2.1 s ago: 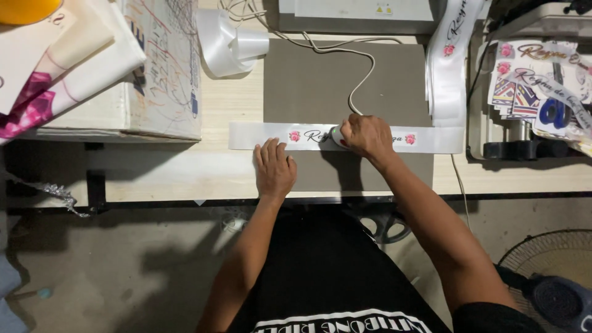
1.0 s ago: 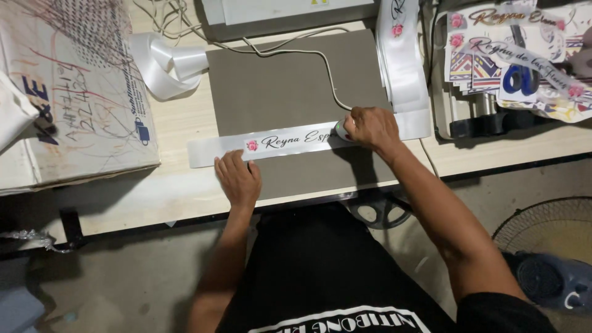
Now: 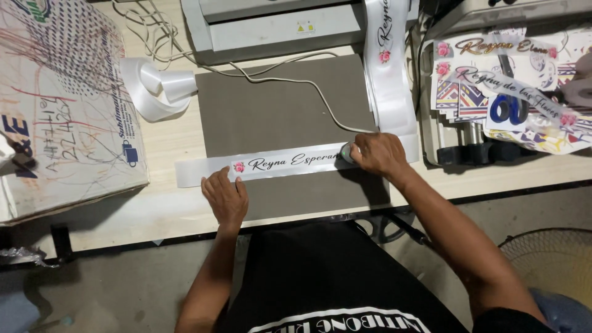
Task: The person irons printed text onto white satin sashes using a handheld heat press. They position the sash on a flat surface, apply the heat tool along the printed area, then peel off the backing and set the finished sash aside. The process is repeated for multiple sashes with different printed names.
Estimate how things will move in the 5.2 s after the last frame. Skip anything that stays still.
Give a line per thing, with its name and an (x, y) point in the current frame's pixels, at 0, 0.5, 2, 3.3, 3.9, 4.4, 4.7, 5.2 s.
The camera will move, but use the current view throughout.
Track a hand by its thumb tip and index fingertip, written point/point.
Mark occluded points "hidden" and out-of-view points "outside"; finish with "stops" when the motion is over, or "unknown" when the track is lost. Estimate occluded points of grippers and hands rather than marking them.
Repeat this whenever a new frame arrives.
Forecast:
small handheld heat press: (355, 152) (352, 152) (304, 160) (229, 174) (228, 174) (275, 162) (309, 158) (342, 155)
left hand: (239, 179)/(227, 168) (238, 180)/(226, 167) (236, 179)/(224, 168) (224, 183)/(217, 171) (225, 185)/(217, 171) (231, 182)/(222, 169) stops
right hand: (352, 146)/(362, 151) (351, 147)/(360, 151) (299, 154)/(312, 158) (223, 166)/(238, 167) (221, 164)/(233, 166) (271, 154)/(280, 157) (309, 149)/(316, 154) (346, 146)/(351, 149)

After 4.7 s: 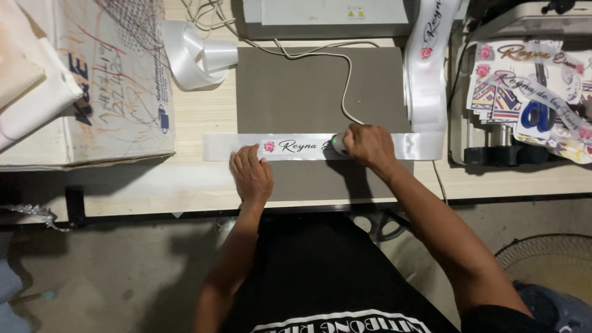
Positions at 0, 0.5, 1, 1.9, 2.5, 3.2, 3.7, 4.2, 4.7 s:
small handheld heat press: (346, 142) (380, 143) (389, 142) (389, 142) (355, 144) (307, 147) (275, 148) (263, 146) (263, 146)
right hand: (349, 133)/(352, 140) (386, 134)/(388, 138) (395, 133)/(398, 139) (394, 134)/(397, 139) (360, 135)/(364, 140) (305, 138)/(314, 143) (273, 139)/(283, 144) (259, 137)/(270, 142) (260, 136)/(271, 141)

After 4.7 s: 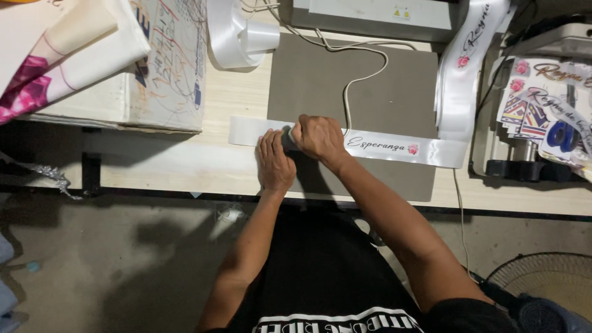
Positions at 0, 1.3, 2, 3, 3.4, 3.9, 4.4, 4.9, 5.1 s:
small handheld heat press: (297, 134) (408, 144) (415, 146) (343, 139) (312, 138) (296, 135) (331, 136) (392, 144) (403, 145)
left hand: (283, 154)/(279, 131) (292, 149)/(286, 131) (294, 148)/(287, 131) (292, 148)/(285, 130) (287, 148)/(282, 131) (281, 153)/(279, 131) (284, 148)/(280, 130) stops
right hand: (296, 124)/(305, 130) (419, 134)/(416, 137) (426, 138)/(424, 143) (345, 130)/(349, 136) (311, 129)/(319, 134) (294, 125)/(303, 130) (334, 128)/(338, 132) (402, 134)/(401, 138) (414, 137)/(413, 140)

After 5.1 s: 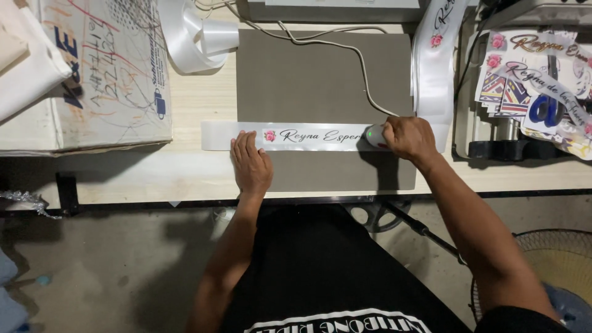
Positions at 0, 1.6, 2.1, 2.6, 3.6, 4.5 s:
left hand: (261, 150)/(253, 133) (266, 150)/(256, 135) (265, 150)/(255, 136) (265, 149)/(255, 135) (248, 138)/(237, 117) (219, 129)/(218, 130)

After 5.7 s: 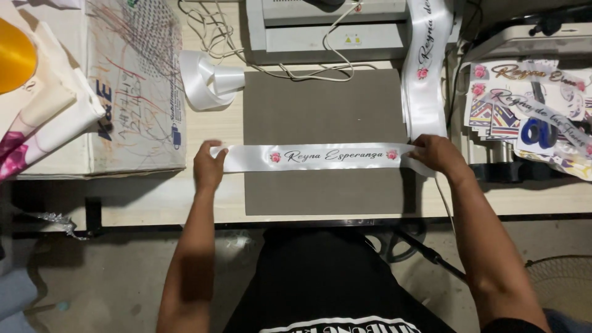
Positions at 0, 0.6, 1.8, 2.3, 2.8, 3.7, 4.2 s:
translucent backing film strip: hidden hidden (299, 148) (374, 139) (491, 131) (367, 143) (262, 186)
left hand: (227, 151)/(221, 146) (268, 179)/(264, 165) (266, 180)/(263, 166) (267, 179)/(267, 164) (274, 175)/(271, 166) (366, 153)/(373, 158) (214, 176)/(222, 171)
right hand: (406, 154)/(415, 146) (273, 168)/(277, 164) (304, 149)/(301, 150) (408, 133)/(405, 134) (589, 121)/(575, 122) (387, 184)/(379, 166) (317, 191)/(321, 195)

